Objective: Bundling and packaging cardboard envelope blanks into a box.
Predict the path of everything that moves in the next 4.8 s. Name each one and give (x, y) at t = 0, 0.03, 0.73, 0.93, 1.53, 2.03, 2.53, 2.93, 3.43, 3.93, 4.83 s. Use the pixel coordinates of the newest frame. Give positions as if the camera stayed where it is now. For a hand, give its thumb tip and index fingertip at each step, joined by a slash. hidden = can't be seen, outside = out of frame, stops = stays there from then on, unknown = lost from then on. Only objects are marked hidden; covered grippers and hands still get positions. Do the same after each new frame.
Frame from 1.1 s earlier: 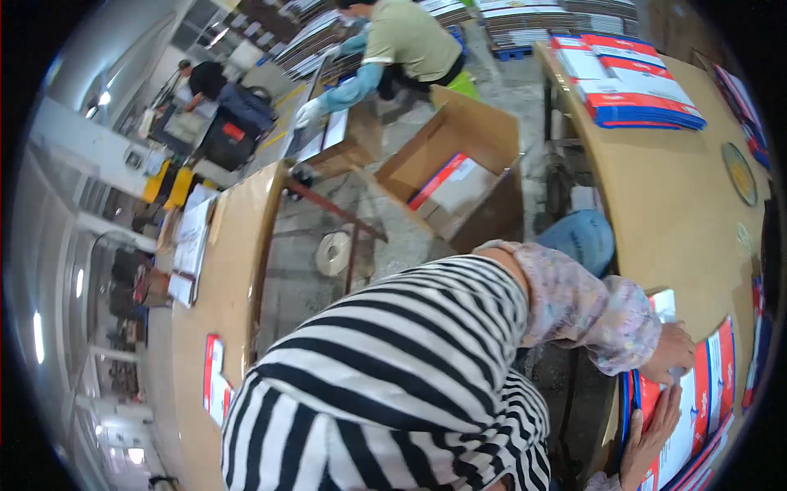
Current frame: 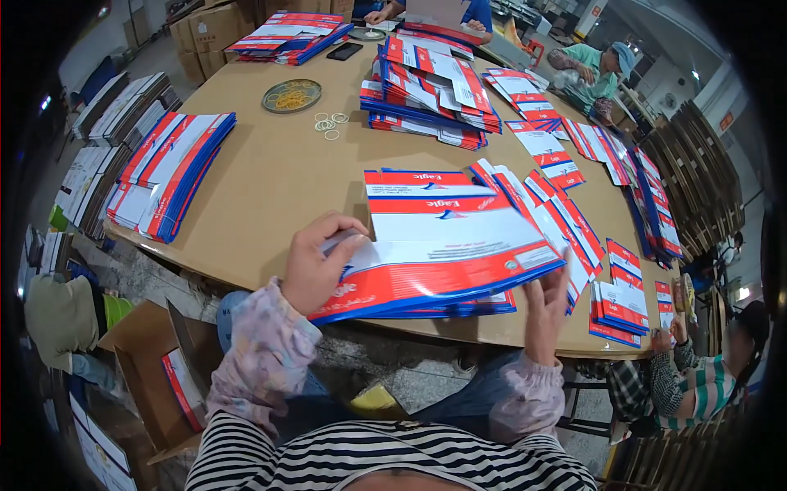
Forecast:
red, white and blue Eagle cardboard blank: (449, 245) (449, 243) (514, 65) (495, 65) (423, 80) (423, 80) (423, 80) (423, 80) (423, 80) hidden hidden
red, white and blue Eagle cardboard blank: (418, 182) (418, 182) (418, 182) (418, 182) (418, 182) (418, 182) (433, 251) (436, 218) (418, 173) (485, 63) (454, 106)
left hand: (357, 242)/(360, 236) (363, 244)/(366, 238) (404, 313)/(398, 254) (393, 320)/(387, 259) (392, 304)/(371, 250) (358, 252)/(360, 237) (355, 241)/(353, 236) (336, 241)/(335, 236) (357, 237)/(354, 240) (394, 284)/(390, 252) (378, 277)/(357, 243)
right hand: (528, 278)/(552, 248) (514, 283)/(532, 256) (568, 156)/(561, 151) (550, 110)/(544, 109) (474, 149)/(473, 129) (426, 330)/(429, 267) (428, 324)/(431, 273) (479, 284)/(468, 253) (498, 220)/(531, 179) (540, 167)/(536, 159) (450, 235)/(443, 188)

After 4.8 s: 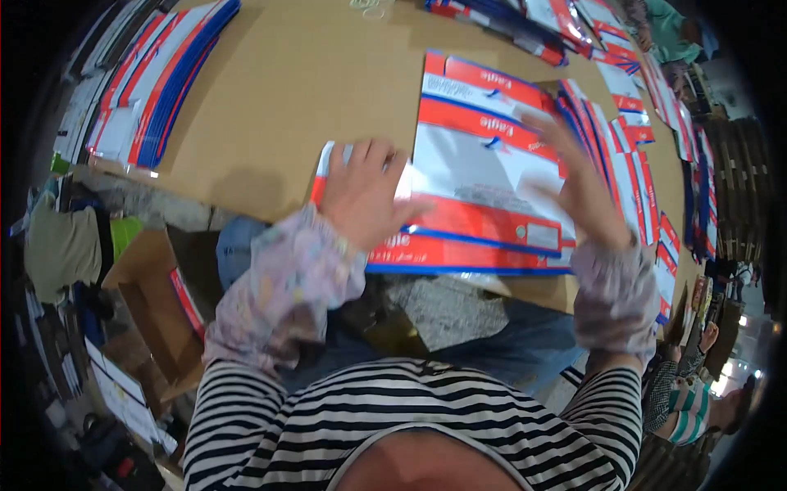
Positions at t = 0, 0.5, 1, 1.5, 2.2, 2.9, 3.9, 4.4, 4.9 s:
red, white and blue Eagle cardboard blank: (482, 167) (482, 167) (482, 167) (485, 185) (504, 193) (516, 219) (493, 235) (495, 230) (499, 230)
left hand: (419, 209)/(395, 161) (394, 174)/(392, 157) (393, 156)/(387, 148) (397, 158)/(386, 157) (366, 169)/(369, 174) (366, 218)/(365, 197) (415, 172)/(395, 185) (418, 171)/(401, 182) (420, 168)/(404, 180)
right hand: (520, 174)/(520, 113) (445, 277)/(464, 217) unknown

